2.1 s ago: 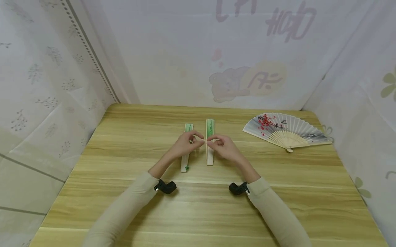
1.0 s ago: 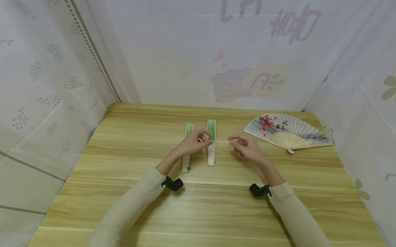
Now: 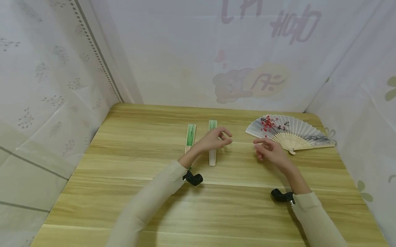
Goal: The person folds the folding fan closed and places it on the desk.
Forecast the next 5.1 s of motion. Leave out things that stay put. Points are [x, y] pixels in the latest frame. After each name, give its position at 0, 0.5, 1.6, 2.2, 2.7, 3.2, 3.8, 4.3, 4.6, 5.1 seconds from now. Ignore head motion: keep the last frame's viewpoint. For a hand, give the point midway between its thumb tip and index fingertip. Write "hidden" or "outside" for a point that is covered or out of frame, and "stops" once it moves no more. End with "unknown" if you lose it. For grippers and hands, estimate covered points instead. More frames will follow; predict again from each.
left hand: [227, 140] [228, 140] [233, 137] [240, 135] [242, 135] [240, 135] [241, 134] stops
right hand: [251, 146] [259, 147] [282, 146] [301, 151] [302, 153] [300, 151] [299, 149] stops

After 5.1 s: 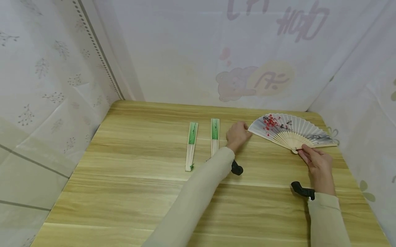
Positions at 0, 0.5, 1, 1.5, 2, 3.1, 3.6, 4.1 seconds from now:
white folding fan with red blossoms: [292, 132] [292, 132] [292, 132] [293, 131] [292, 130] [279, 116] [268, 116] [255, 117]
left hand: [245, 132] [246, 131] [247, 131] [246, 132] [246, 129] [232, 113] [222, 114] [206, 117]
right hand: [300, 147] [300, 147] [300, 148] [301, 147] [303, 144] [289, 134] [279, 133] [264, 136]

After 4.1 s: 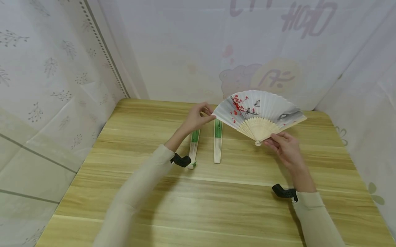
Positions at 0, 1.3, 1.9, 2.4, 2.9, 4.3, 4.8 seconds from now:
white folding fan with red blossoms: [259, 115] [228, 118] [227, 116] [226, 115] [226, 116] [226, 120] [226, 121]
left hand: [209, 115] [176, 122] [176, 119] [176, 116] [177, 116] [186, 108] [190, 107]
right hand: [268, 135] [237, 137] [236, 135] [234, 134] [233, 134] [231, 137] [230, 138]

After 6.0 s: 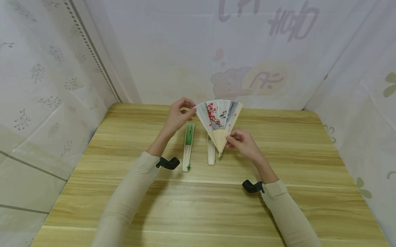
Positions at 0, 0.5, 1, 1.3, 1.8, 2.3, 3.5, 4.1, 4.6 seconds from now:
white folding fan with red blossoms: [220, 126] [220, 127] [219, 128] [219, 129] [218, 130] [218, 131] [216, 133] stops
left hand: [190, 107] [194, 107] [195, 108] [195, 108] [195, 109] [197, 109] [199, 110] [201, 111] [203, 112]
right hand: [222, 140] [221, 140] [220, 141] [219, 143] [218, 144] [217, 145] stops

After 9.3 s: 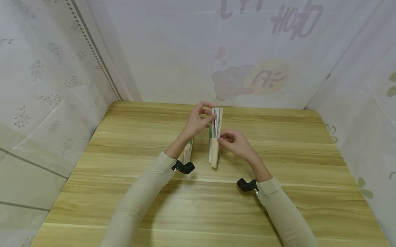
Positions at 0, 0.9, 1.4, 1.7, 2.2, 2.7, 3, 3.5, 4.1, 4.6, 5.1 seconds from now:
white folding fan with red blossoms: [216, 136] [224, 138] [223, 139] [224, 139] [226, 139] [229, 142] [230, 143] [232, 143] [233, 145] stops
left hand: [210, 111] [216, 140] [216, 140] [217, 142] [219, 142] [222, 144] [224, 145] [225, 146] [226, 147] stops
right hand: [212, 140] [220, 140] [220, 142] [221, 142] [223, 143] [226, 145] [228, 146] [230, 146] [231, 147] stops

